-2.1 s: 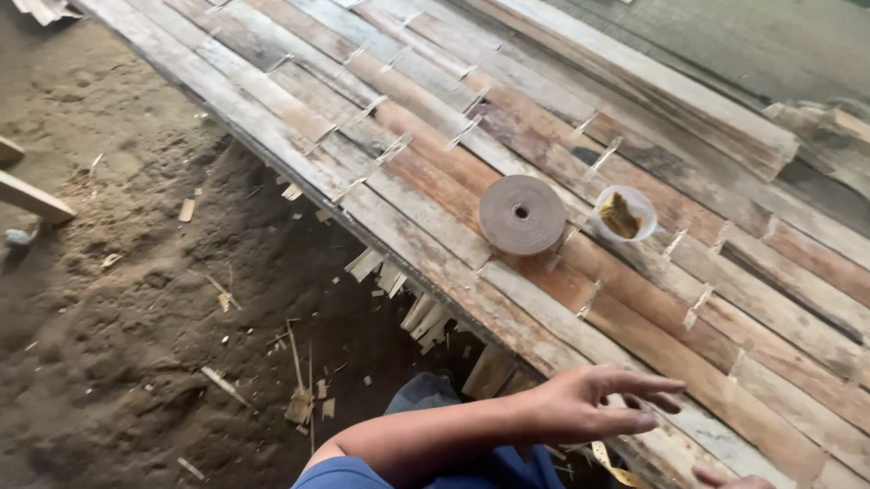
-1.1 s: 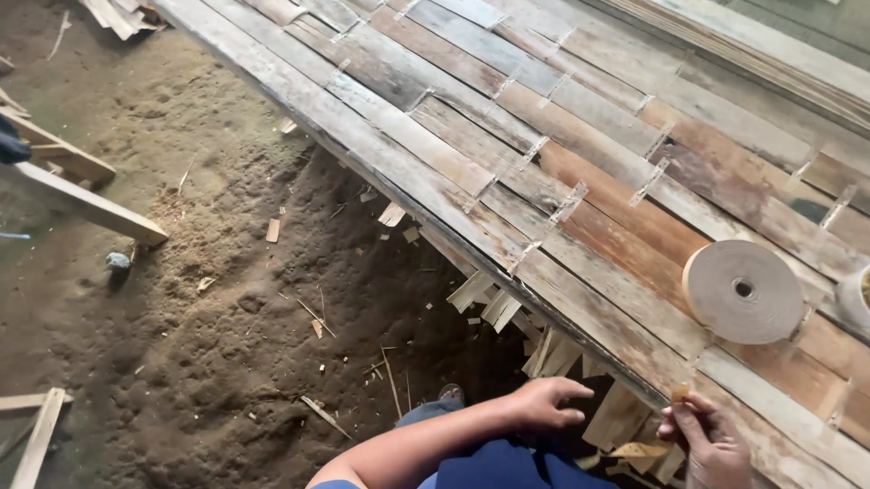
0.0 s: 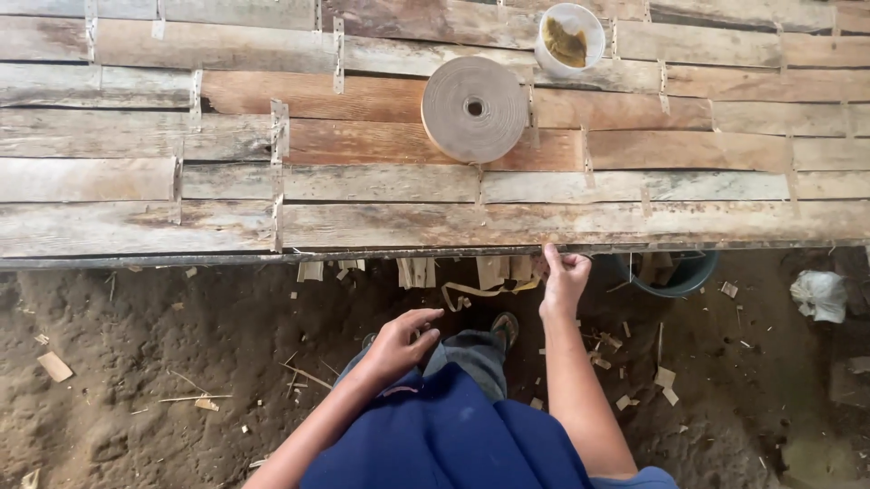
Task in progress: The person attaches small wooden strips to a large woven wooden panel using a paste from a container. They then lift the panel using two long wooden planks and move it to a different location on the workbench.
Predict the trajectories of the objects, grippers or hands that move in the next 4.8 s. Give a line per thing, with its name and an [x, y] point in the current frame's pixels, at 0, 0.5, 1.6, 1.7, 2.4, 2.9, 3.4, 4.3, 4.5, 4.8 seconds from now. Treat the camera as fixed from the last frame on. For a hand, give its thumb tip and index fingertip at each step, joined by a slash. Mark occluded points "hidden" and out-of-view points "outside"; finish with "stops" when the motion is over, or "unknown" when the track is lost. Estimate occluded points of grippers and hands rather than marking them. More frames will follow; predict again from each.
brown paper tape roll: [474, 109] [474, 109] [438, 59] [416, 31] outside outside outside outside outside hidden
clear plastic paste container: [570, 41] [570, 41] [571, 39] [571, 44] outside outside stops
left hand: [437, 332]/[441, 311] [414, 287]/[422, 267] [395, 86]/[371, 79] [371, 62]/[348, 56] outside outside [309, 40]/[302, 20] [392, 279]/[387, 246] [404, 323]/[404, 297] [461, 314]/[461, 296]
right hand: [553, 245]/[568, 258] [570, 218]/[586, 229] [538, 79]/[550, 61] [544, 87]/[555, 65] outside outside [440, 37]/[441, 10] [513, 293]/[523, 264] [539, 350]/[548, 318] [637, 403]/[652, 371]

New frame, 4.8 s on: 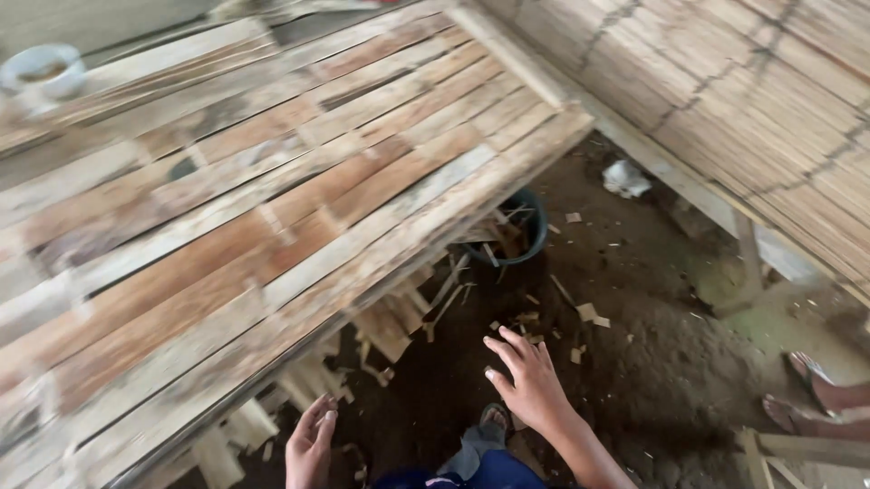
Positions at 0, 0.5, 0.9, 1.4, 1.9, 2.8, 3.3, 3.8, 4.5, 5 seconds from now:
long wide bamboo slat: hidden hidden hidden outside outside outside outside outside [455, 213] [109, 393]
long tapered bamboo slat: hidden hidden hidden outside outside outside outside outside [428, 214] [127, 410]
left hand: [333, 413]/[329, 397] [567, 283]/[561, 272] [615, 206]/[609, 204] outside outside outside outside [743, 31]/[728, 10] [531, 207]/[500, 197] [341, 287]/[322, 313]
right hand: [494, 373]/[488, 341] [707, 270]/[710, 246] [743, 179]/[749, 159] outside outside outside outside outside [615, 227]/[578, 239] [381, 295]/[342, 264]

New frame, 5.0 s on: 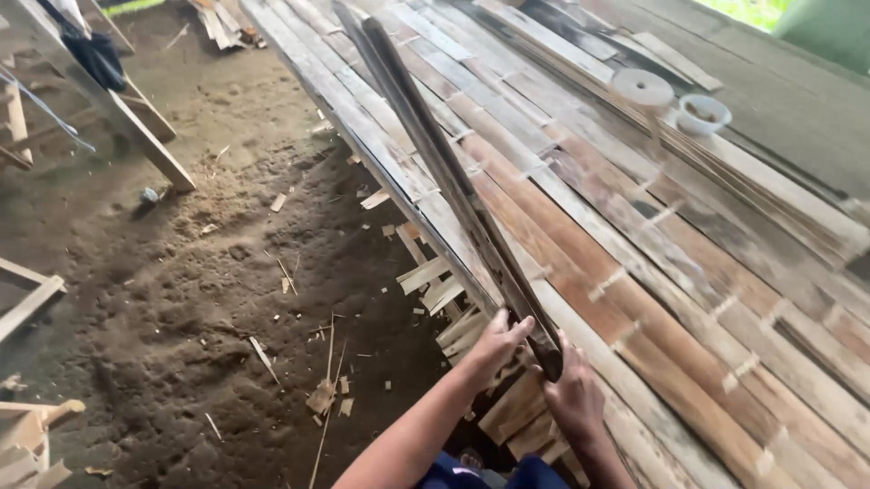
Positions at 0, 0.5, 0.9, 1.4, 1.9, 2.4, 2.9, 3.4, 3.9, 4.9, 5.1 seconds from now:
long wide bamboo slat: [455, 183] [437, 105] [454, 100] outside stops
long tapered bamboo slat: [446, 197] [446, 117] [481, 111] [463, 96] [399, 117] [347, 155] [342, 184] [317, 179] [289, 149] [232, 117] [261, 122]
left hand: [533, 320]/[512, 313] [462, 211]/[463, 197] [447, 169]/[457, 169] [452, 105]/[458, 113] [359, 136]/[371, 133] [356, 128]/[360, 136] [355, 141]/[361, 137] [337, 121]/[358, 123] [341, 117]/[348, 115] stops
right hand: [534, 372]/[562, 332] [470, 233]/[501, 212] [476, 217]/[496, 206] [441, 202]/[462, 182] [362, 156]/[384, 151] [333, 163]/[355, 149] [330, 196]/[350, 186] [304, 193]/[326, 189] [265, 162]/[288, 175] [214, 125]/[228, 141] [256, 127]/[268, 137]

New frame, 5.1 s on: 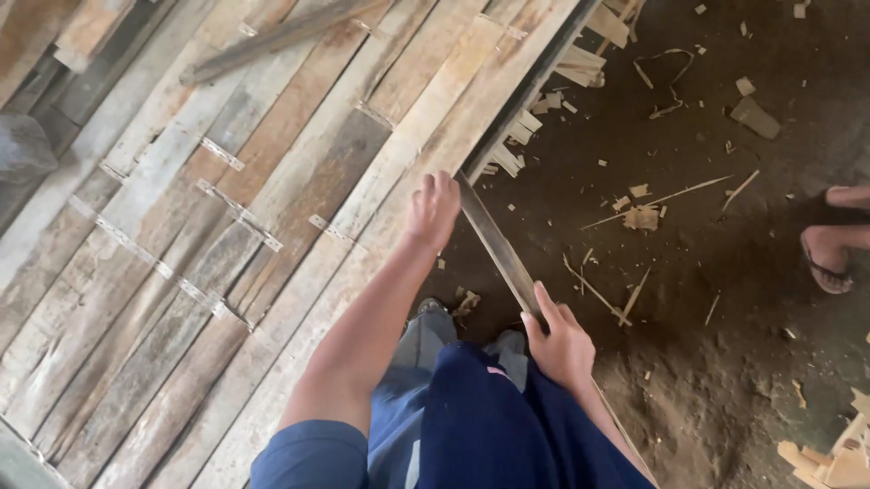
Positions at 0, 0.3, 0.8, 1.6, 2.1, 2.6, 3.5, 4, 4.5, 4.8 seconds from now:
long tapered bamboo slat: [530, 299] [480, 243] [492, 269] [472, 259] [458, 252] [457, 258] [464, 285] [464, 304] [468, 305] [487, 322]
left hand: [444, 194]/[448, 192] [424, 182]/[421, 158] [427, 186]/[417, 155] [440, 194]/[431, 161] [447, 198]/[440, 165] [449, 196]/[442, 160] [445, 196]/[442, 165] [450, 221]/[448, 189] [481, 315]/[452, 302] [496, 318]/[461, 303]
right hand: [526, 319]/[538, 286] [478, 266]/[487, 237] [490, 284]/[492, 294] [471, 271]/[472, 284] [444, 246]/[444, 263] [450, 261]/[466, 257] [460, 290]/[462, 308] [456, 316]/[470, 316] [539, 432]/[538, 414] outside

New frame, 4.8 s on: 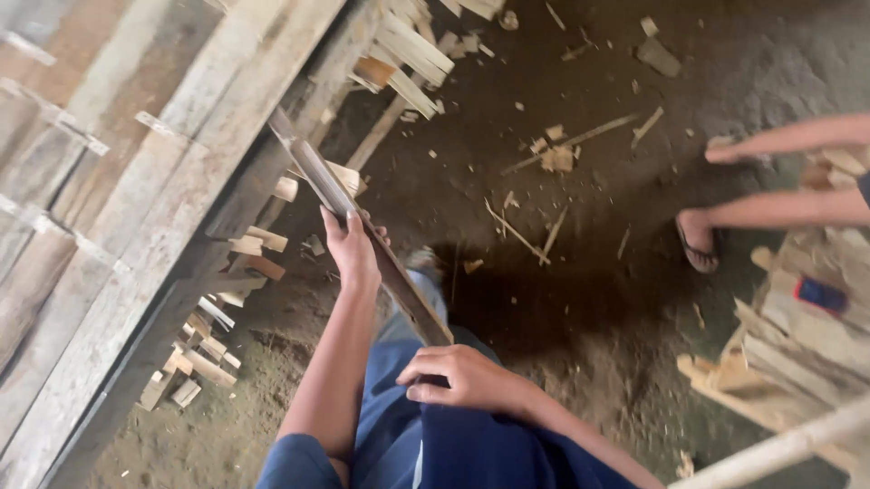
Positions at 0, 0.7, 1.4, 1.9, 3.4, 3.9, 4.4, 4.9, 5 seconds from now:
long tapered bamboo slat: [356, 231] [342, 192] stops
large panel of taped wooden strips: [109, 136] [109, 136] [109, 136] [109, 136] [109, 136] outside outside outside outside
left hand: [350, 216]/[321, 208] [427, 200]/[407, 178] outside outside outside outside outside outside outside
right hand: [408, 394]/[400, 388] [400, 145]/[392, 147] outside outside outside outside outside outside outside

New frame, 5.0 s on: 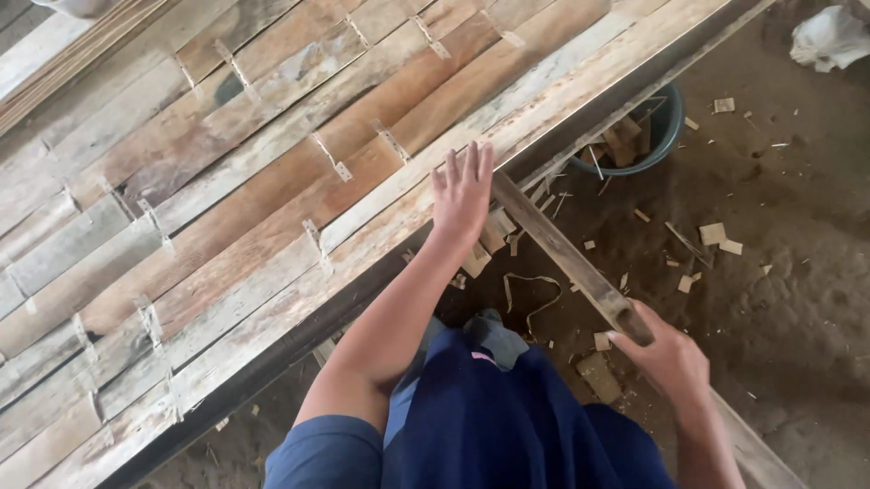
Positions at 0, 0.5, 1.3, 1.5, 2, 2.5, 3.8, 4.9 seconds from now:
long wide bamboo slat: [646, 340] [599, 310] [540, 242] [540, 230] [529, 235] [541, 242] [463, 286] [440, 339]
large panel of taped wooden strips: [211, 224] [228, 203] [193, 178] [193, 178] [193, 178] [193, 178] [193, 178] [137, 278]
left hand: [466, 199]/[486, 143] [470, 207]/[488, 160] [465, 223]/[490, 181] [470, 224]/[495, 181] [481, 231]/[499, 181] [442, 267]/[445, 219] outside outside
right hand: [614, 335]/[635, 301] [514, 260]/[535, 226] [536, 262]/[563, 243] [542, 256]/[566, 237] [530, 241]/[538, 247] [555, 257]/[555, 267] [463, 323]/[479, 294] [444, 353]/[452, 354]

